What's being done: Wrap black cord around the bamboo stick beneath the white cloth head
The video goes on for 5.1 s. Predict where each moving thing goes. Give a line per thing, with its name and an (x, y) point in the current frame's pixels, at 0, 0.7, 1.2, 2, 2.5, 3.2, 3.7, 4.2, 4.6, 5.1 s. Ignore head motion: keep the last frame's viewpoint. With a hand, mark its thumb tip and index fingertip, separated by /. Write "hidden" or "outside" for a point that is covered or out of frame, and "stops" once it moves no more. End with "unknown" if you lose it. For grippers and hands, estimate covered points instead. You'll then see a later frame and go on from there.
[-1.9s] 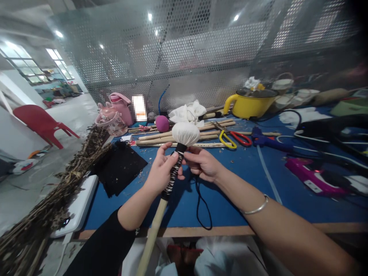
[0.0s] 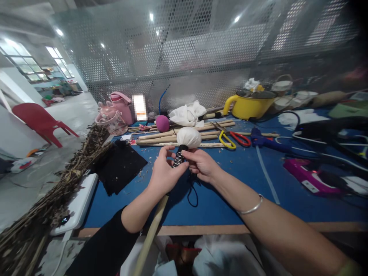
bamboo stick with white cloth head: (166, 195) (165, 192) (166, 194) (162, 193) (161, 195) (141, 192) (145, 188) (148, 187) (149, 183) (149, 180)
black cord: (192, 188) (191, 176) (193, 181) (193, 177) (196, 182) (210, 219) (220, 230) (229, 240) (214, 187) (198, 169)
left hand: (186, 162)/(176, 149) (181, 154)/(174, 149) (178, 153)/(182, 158) (180, 152)/(175, 151) (179, 153)/(182, 156) (142, 135)/(147, 139) (146, 137)/(150, 142) (151, 138)/(154, 144) (155, 140)/(156, 147) (156, 141)/(157, 147)
right hand: (181, 152)/(184, 157) (185, 150)/(190, 155) (183, 153)/(185, 155) (183, 152)/(189, 156) (184, 152)/(187, 158) (208, 240)/(218, 247) unknown

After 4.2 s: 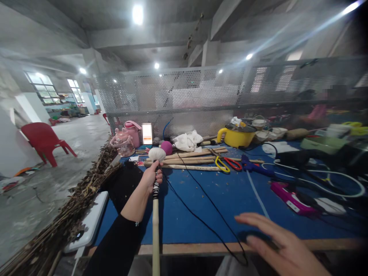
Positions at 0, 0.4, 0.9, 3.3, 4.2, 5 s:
bamboo stick with white cloth head: (156, 205) (157, 200) (157, 198) (164, 204) (173, 209) (161, 208)
black cord: (230, 250) (214, 208) (199, 191) (218, 222) (218, 225) (229, 237)
left hand: (160, 160)/(162, 165) (164, 162)/(164, 167) (164, 162)/(164, 168) (185, 163)/(182, 169) (184, 168)/(185, 173) (177, 164)/(174, 169)
right hand: (251, 240)/(239, 226) (176, 148)/(177, 149) (170, 126)/(169, 128) (184, 170)/(186, 172) (184, 173)/(185, 175) (245, 257)/(259, 263)

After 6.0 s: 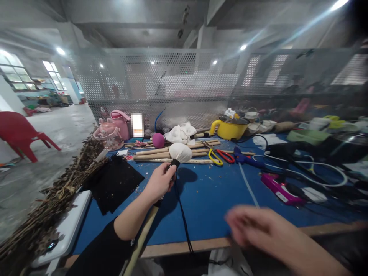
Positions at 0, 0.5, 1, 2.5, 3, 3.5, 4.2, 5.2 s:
bamboo stick with white cloth head: (155, 207) (157, 201) (163, 200) (166, 208) (164, 204) (163, 204) (165, 204) (159, 200)
black cord: (186, 228) (192, 220) (196, 220) (199, 226) (202, 220) stops
left hand: (178, 165)/(176, 171) (172, 160)/(171, 161) (176, 165)/(168, 166) (182, 174)/(176, 166) (179, 168)/(172, 161) (177, 167)/(170, 161) (180, 168)/(173, 161) (175, 163)/(170, 160)
right hand: (221, 207)/(210, 200) (170, 168)/(172, 171) (177, 163)/(178, 168) (177, 164)/(177, 166) (182, 163)/(187, 166) (182, 164)/(187, 167) (182, 163)/(187, 167) (183, 163)/(184, 167)

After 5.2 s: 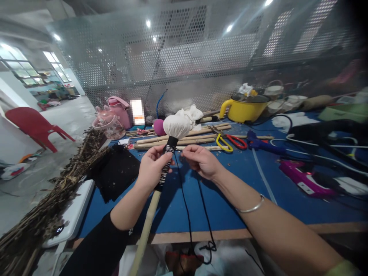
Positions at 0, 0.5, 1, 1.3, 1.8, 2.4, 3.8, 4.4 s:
bamboo stick with white cloth head: (158, 192) (157, 193) (164, 197) (163, 195) (162, 193) (161, 194) (161, 195) (163, 198)
left hand: (174, 153)/(170, 148) (174, 153)/(175, 153) (181, 158)/(174, 153) (180, 157)/(171, 151) (178, 154)/(174, 148) (176, 154)/(173, 149) (177, 155)/(174, 150) (180, 155)/(176, 148)

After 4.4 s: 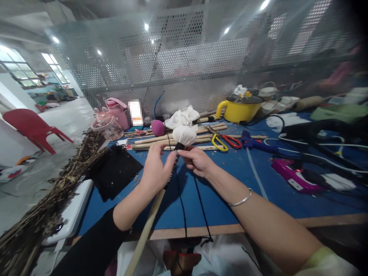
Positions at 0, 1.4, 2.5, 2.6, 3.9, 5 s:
bamboo stick with white cloth head: (160, 195) (159, 196) (159, 200) (160, 199) (155, 189) (163, 192)
left hand: (176, 154)/(172, 148) (174, 153)/(175, 158) (175, 157)/(178, 168) (174, 156)/(179, 168) (176, 149)/(175, 156) (171, 155)/(172, 158)
right hand: (177, 152)/(181, 152) (178, 154)/(181, 158) stops

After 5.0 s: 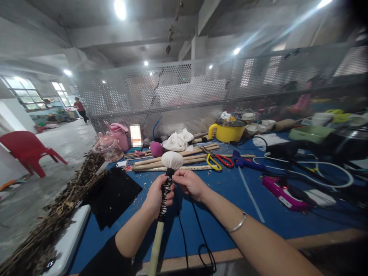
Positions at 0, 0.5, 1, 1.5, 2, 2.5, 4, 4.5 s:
left hand: (169, 175)/(170, 179) (171, 175)/(172, 181) (171, 175)/(171, 181) (173, 179)/(168, 176) (173, 175)/(176, 179) (176, 181)/(169, 175) stops

